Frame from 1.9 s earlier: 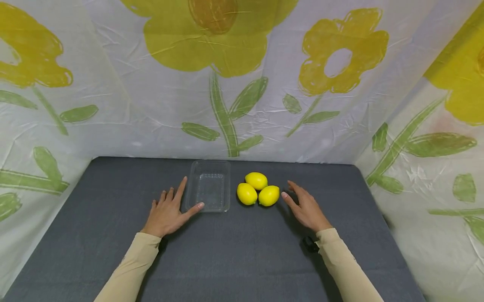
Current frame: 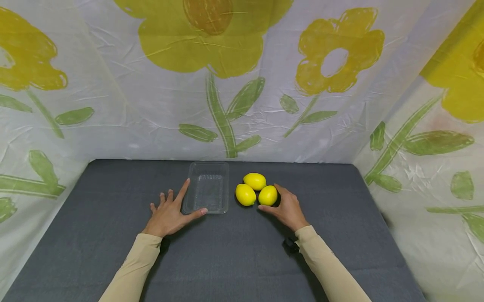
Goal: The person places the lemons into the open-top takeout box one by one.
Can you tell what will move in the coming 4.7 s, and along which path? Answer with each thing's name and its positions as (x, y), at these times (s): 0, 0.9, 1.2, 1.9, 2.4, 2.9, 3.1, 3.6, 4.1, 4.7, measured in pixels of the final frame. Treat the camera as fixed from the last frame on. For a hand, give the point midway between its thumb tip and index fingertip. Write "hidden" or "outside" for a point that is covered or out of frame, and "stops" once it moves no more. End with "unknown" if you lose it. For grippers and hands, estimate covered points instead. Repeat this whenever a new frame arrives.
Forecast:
yellow lemon: (268, 196) (270, 197) (269, 197) (269, 198) (272, 194) (263, 185) (255, 181) (233, 176) (215, 174) (208, 176)
right hand: (263, 195) (264, 195) (263, 196) (263, 197) (265, 193) (257, 185) (249, 181) (226, 175) (210, 174) (202, 175)

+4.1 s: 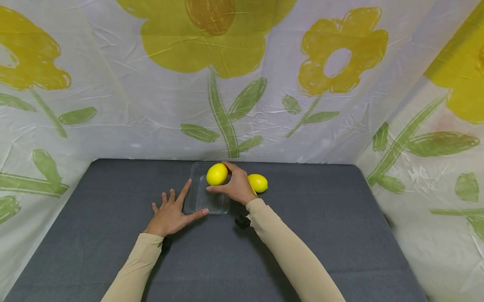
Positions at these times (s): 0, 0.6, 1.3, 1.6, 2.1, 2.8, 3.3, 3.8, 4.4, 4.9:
yellow lemon: (217, 174) (209, 176) (205, 179) (205, 179) (205, 179) (204, 180) (205, 182) (216, 189) stops
right hand: (212, 174) (204, 175) (201, 178) (201, 178) (202, 178) (202, 178) (202, 178) (206, 176) (220, 176) (236, 182)

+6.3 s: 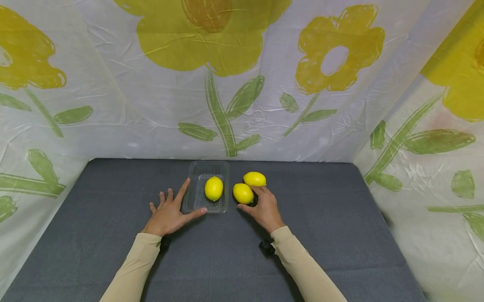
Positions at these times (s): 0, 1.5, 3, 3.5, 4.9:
yellow lemon: (243, 194) (242, 189) (216, 192) (211, 195) (203, 199)
right hand: (239, 194) (238, 190) (212, 193) (207, 194) (203, 198)

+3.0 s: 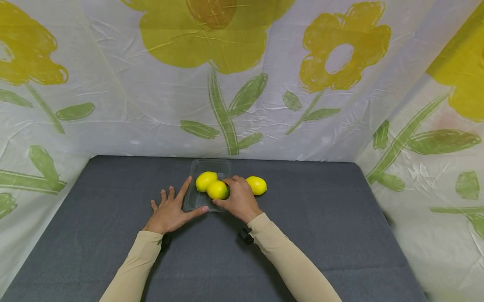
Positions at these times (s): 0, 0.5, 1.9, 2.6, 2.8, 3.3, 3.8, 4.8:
yellow lemon: (218, 190) (213, 194) (204, 197) (209, 197) stops
right hand: (214, 191) (208, 193) (205, 196) (207, 196) (208, 195) (224, 187) (247, 180) (252, 186)

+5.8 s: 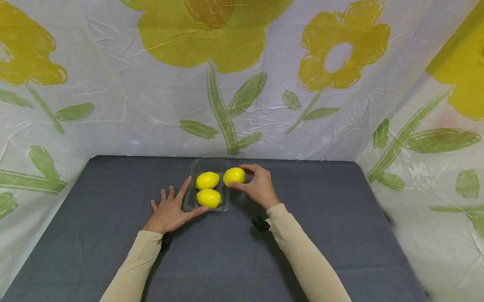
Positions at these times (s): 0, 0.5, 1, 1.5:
yellow lemon: (234, 177) (222, 180) stops
right hand: (230, 175) (216, 178) stops

